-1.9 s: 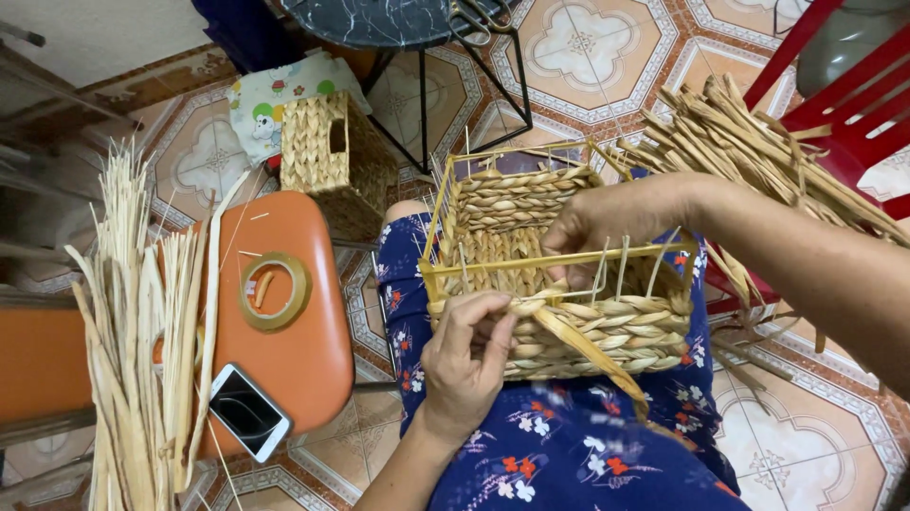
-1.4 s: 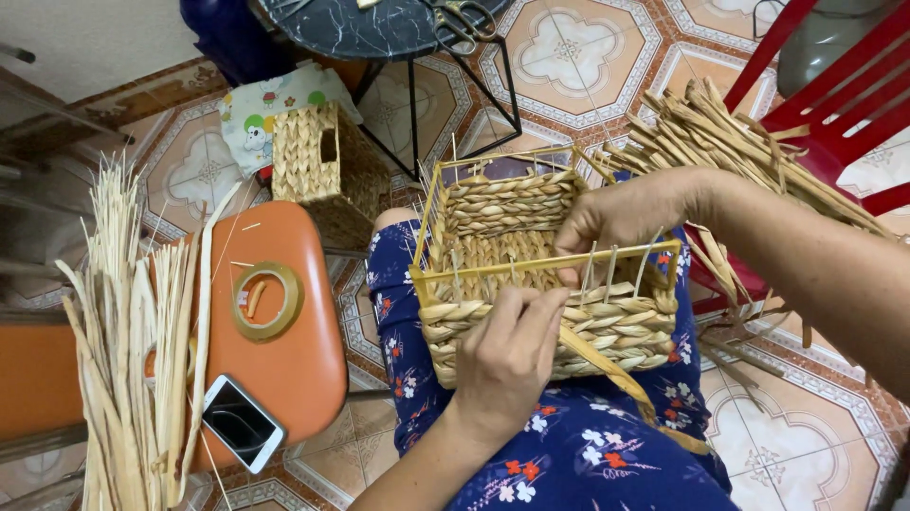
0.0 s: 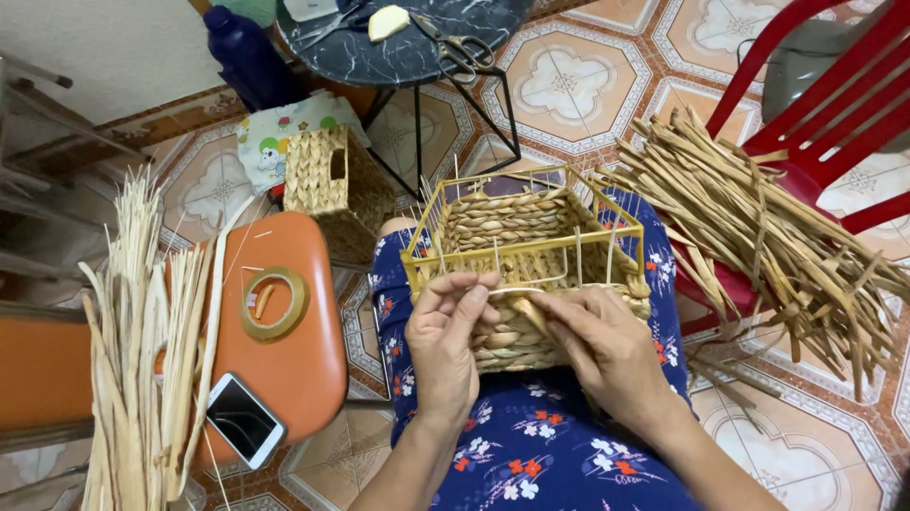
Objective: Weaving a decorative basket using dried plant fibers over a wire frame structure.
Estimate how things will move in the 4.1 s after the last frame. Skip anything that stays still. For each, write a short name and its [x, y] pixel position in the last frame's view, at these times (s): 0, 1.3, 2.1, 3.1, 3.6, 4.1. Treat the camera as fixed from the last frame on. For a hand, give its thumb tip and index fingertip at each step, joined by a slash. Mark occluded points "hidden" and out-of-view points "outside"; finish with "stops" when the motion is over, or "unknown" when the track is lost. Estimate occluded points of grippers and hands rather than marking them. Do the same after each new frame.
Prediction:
long tan dried fiber strand: [537, 315] [569, 349] stops
left hand: [485, 295]/[479, 282] [426, 300]/[439, 298] [416, 297]/[426, 299] stops
right hand: [550, 329]/[540, 292] [613, 277]/[619, 276] [643, 286]/[633, 285] [753, 204]/[749, 208] [711, 186]/[712, 182] [677, 177]/[676, 182]

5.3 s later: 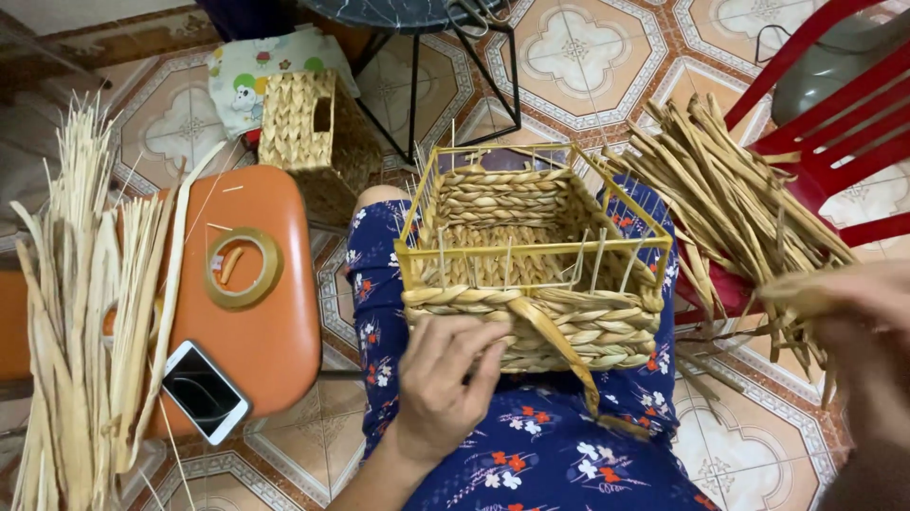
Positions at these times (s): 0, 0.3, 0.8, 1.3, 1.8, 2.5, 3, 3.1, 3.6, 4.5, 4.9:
woven basket with yellow wire frame: [529, 263] [512, 275] [502, 278] [504, 274] [503, 275] [511, 268] [510, 275] [510, 275] [512, 280] [518, 285] [522, 286]
long tan dried fiber strand: [576, 365] [576, 365] [550, 385] [550, 380] [546, 378] [524, 338] [518, 336] [518, 337] [541, 373] [542, 365] [624, 332]
pale dried fiber strand: [803, 290] [571, 325] [518, 308] [515, 306] [512, 304] [530, 321] [532, 326] [533, 326] [573, 320] [575, 329] [584, 316]
left hand: [497, 339]/[494, 319] [522, 339]/[513, 305] [511, 328]/[496, 301] [508, 324]/[495, 298] [502, 321]/[492, 296] [496, 323]/[490, 292] [496, 310]/[490, 297] [500, 310]/[491, 301] [502, 307]/[488, 320] [478, 342]/[492, 312] [522, 330]/[538, 307]
right hand: [758, 326]/[752, 300] [595, 345]/[582, 303] [551, 335]/[533, 299] [535, 316]/[536, 297] [526, 304]/[538, 296] [536, 336]/[533, 283] [534, 342]/[521, 291] [528, 346]/[518, 294] [595, 329]/[589, 301] [573, 373]/[583, 351] [614, 346]/[613, 329]

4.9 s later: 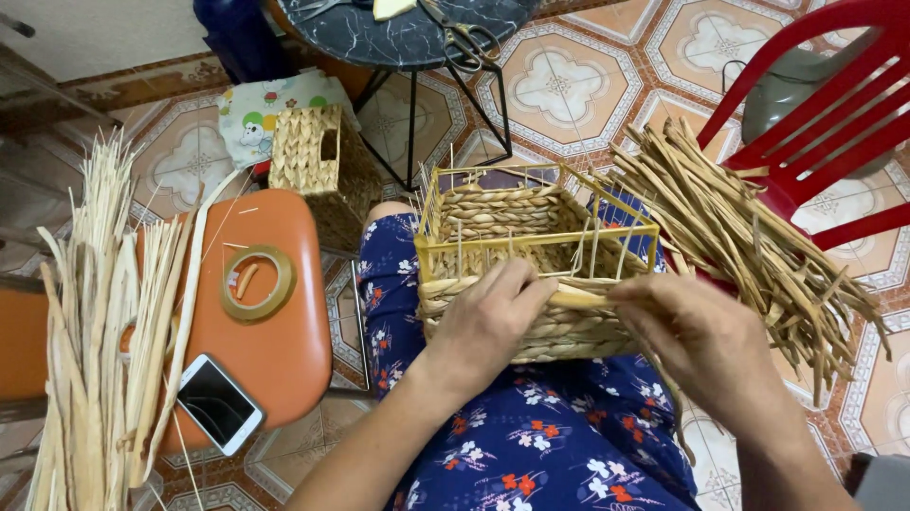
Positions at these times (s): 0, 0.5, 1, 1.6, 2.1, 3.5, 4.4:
long tan dried fiber strand: [626, 312] [684, 284] [688, 256] [632, 361] [587, 319] [610, 315] [654, 365]
pale dried fiber strand: [590, 287] [590, 294] [589, 300] [608, 286] [671, 279] [738, 310] [646, 299]
left hand: [535, 305]/[548, 281] [527, 295]/[535, 274] [533, 291]/[537, 274] [572, 281]/[579, 270] [565, 279]/[571, 274] [585, 277]/[590, 270] [598, 286]/[601, 265]
right hand: [619, 314]/[616, 299] [589, 271]/[591, 228] [617, 277]/[620, 267] [632, 299]/[644, 280] [579, 336]/[594, 288] [648, 304]/[636, 299] [659, 329]/[668, 287]

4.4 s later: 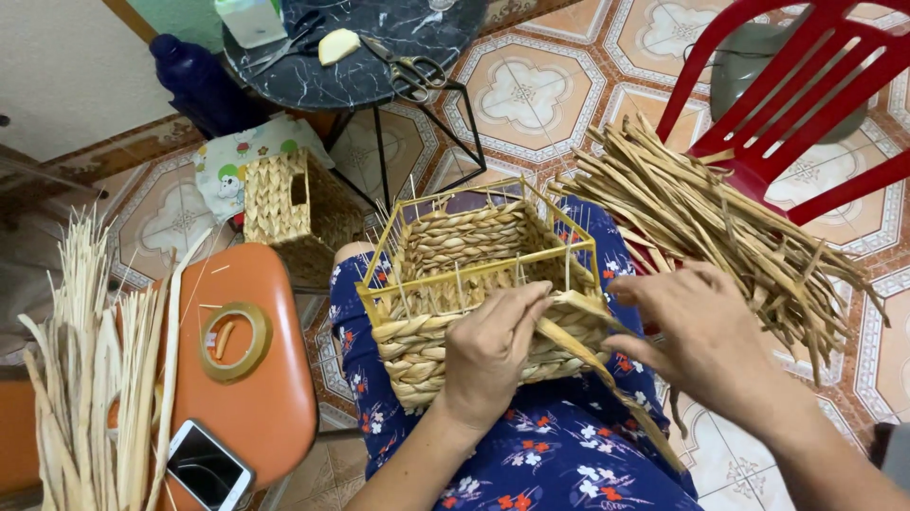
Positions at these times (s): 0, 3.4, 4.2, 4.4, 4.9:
long tan dried fiber strand: [604, 372] [594, 337] [607, 217] [603, 167] [529, 189]
pale dried fiber strand: [590, 307] [638, 298] [616, 328] [597, 325] [644, 364]
left hand: [544, 299]/[543, 279] [578, 293]/[579, 290] [613, 346]/[593, 335] [613, 338]/[601, 304] [597, 313]/[593, 281]

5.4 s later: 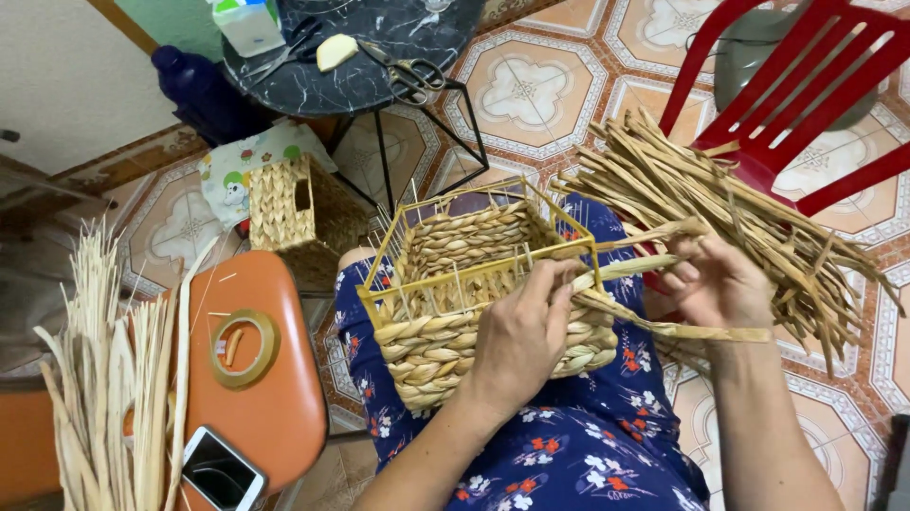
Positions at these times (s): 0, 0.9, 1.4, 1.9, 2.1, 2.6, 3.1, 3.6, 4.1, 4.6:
woven basket with yellow wire frame: [483, 295] [486, 293] [487, 294] [487, 289] [496, 290] [502, 285] [508, 276] [503, 284] [495, 292] [501, 299]
long tan dried fiber strand: [647, 237] [709, 321] [659, 333] [637, 367] [650, 371] [650, 371] [650, 371] [674, 357] [629, 305] [612, 292]
pale dried fiber strand: [668, 329] [562, 316] [552, 318] [574, 287] [567, 290] [572, 278] [500, 264] [533, 286] hidden hidden
left hand: [570, 292]/[568, 277] [570, 317]/[572, 300] [564, 315]/[569, 301] [557, 329]/[570, 306] [488, 243]/[499, 227] [562, 282]/[573, 274] [452, 237]/[446, 230] [516, 280]/[525, 291] [496, 309]/[492, 309] [588, 241]/[554, 276]
right hand: [695, 242]/[684, 232] outside/[891, 338] [714, 367]/[733, 364] [615, 321]/[636, 309] [623, 298]/[632, 284] [623, 294]/[600, 267] [622, 290]/[605, 277] [620, 295]/[605, 283] [643, 328]/[630, 321] [608, 288]/[599, 302]

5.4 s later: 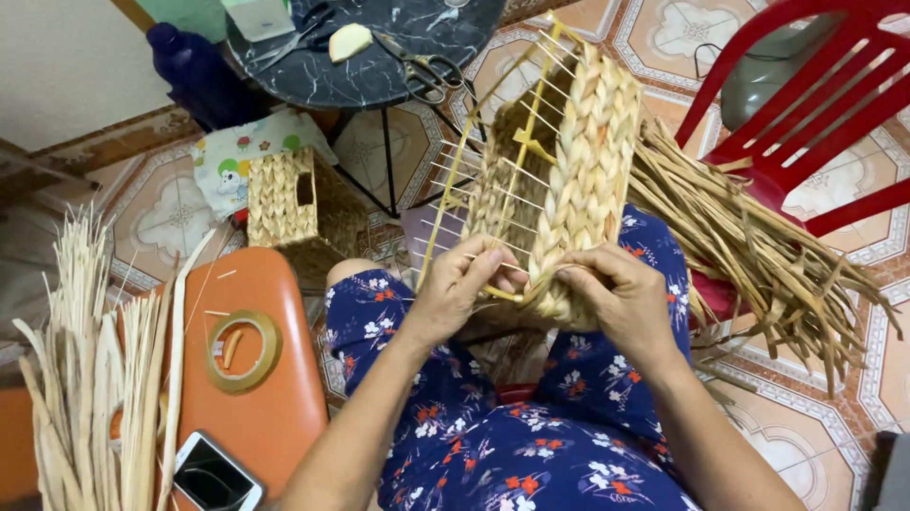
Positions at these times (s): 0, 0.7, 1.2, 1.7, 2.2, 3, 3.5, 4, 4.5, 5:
woven basket with yellow wire frame: [540, 177] [486, 179] [481, 173] stops
long tan dried fiber strand: [566, 273] [549, 286] [516, 245] [495, 255] [502, 252] [509, 283] [506, 279] [508, 273] hidden hidden
left hand: [499, 251]/[516, 263] [507, 280]/[502, 284] [503, 276]/[503, 279] [502, 279]/[499, 284] [505, 275]/[502, 280] [492, 282]/[501, 278] [468, 269]/[500, 269] [505, 278]/[509, 268] [502, 271]/[500, 275] [485, 247]/[493, 242]
right hand: [568, 270]/[563, 262] [553, 297]/[548, 273] [523, 262]/[519, 260] [508, 269]/[515, 265] [515, 260]/[514, 257] [523, 272]/[527, 272] [516, 272]/[524, 271] [516, 272]/[520, 271] [517, 279]/[514, 261] [528, 271]/[525, 260]

